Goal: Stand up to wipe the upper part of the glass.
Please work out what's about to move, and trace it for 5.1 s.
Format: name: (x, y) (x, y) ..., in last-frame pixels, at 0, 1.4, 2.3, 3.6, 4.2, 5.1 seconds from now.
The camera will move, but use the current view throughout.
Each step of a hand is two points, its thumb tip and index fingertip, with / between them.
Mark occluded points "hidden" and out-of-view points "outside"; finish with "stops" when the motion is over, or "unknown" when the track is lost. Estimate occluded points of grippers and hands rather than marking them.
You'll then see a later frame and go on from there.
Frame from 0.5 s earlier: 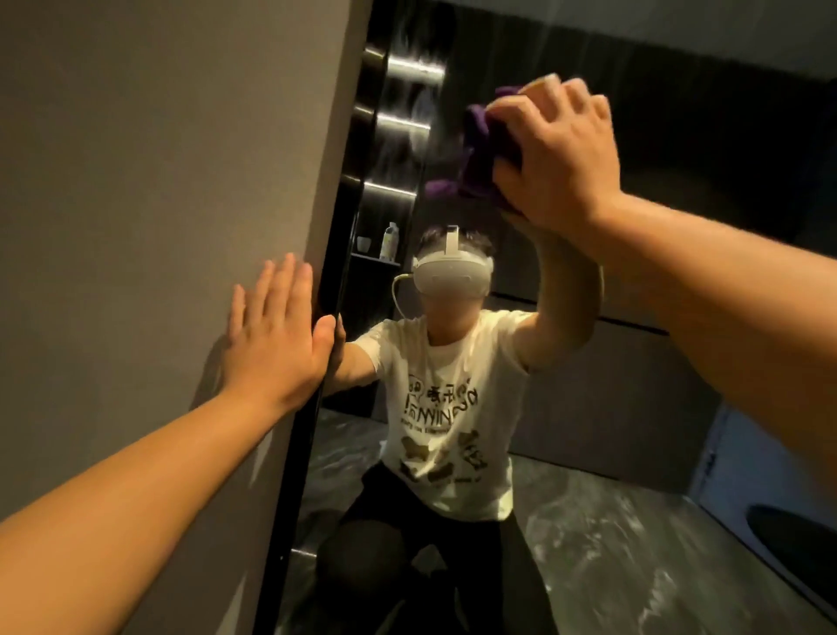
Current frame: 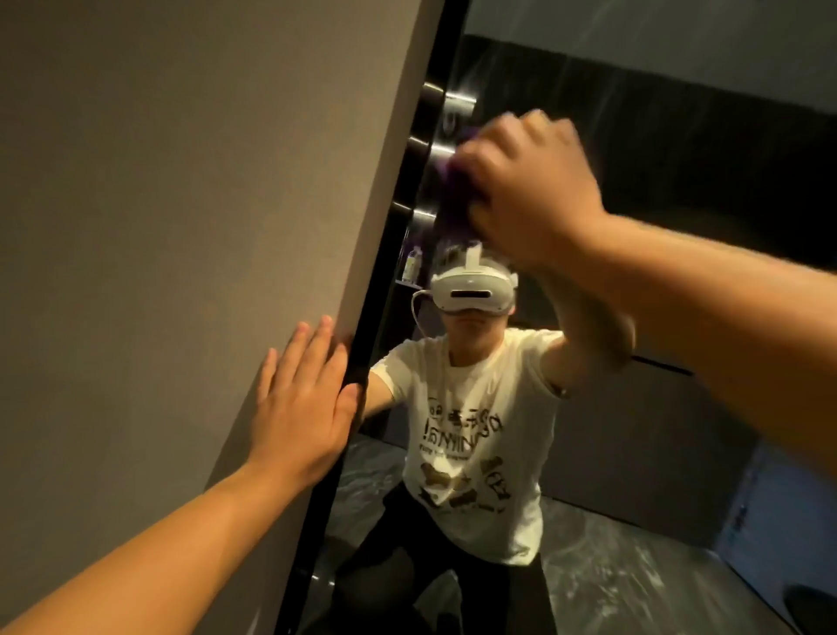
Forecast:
purple cleaning rag: (466, 177) outside outside outside outside outside
left hand: (349, 384)/(338, 347) outside outside outside outside outside
right hand: (448, 193)/(452, 160) outside outside outside outside outside

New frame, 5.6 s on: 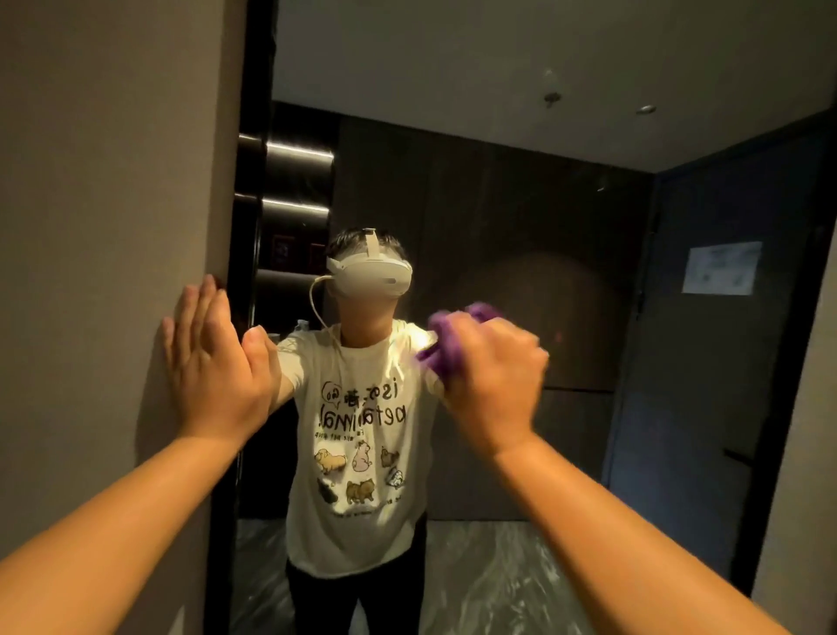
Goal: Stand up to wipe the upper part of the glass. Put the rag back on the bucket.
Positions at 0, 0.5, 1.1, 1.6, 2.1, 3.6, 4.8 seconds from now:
purple cleaning rag: (455, 340) (597, 348) (466, 479) outside outside outside outside
left hand: (251, 331)/(215, 289) (246, 332)/(211, 288) (242, 333)/(210, 289) (242, 330)/(214, 288) (242, 347)/(227, 327) outside outside
right hand: (449, 339)/(451, 315) (594, 361)/(615, 338) (485, 487)/(481, 452) outside outside outside outside

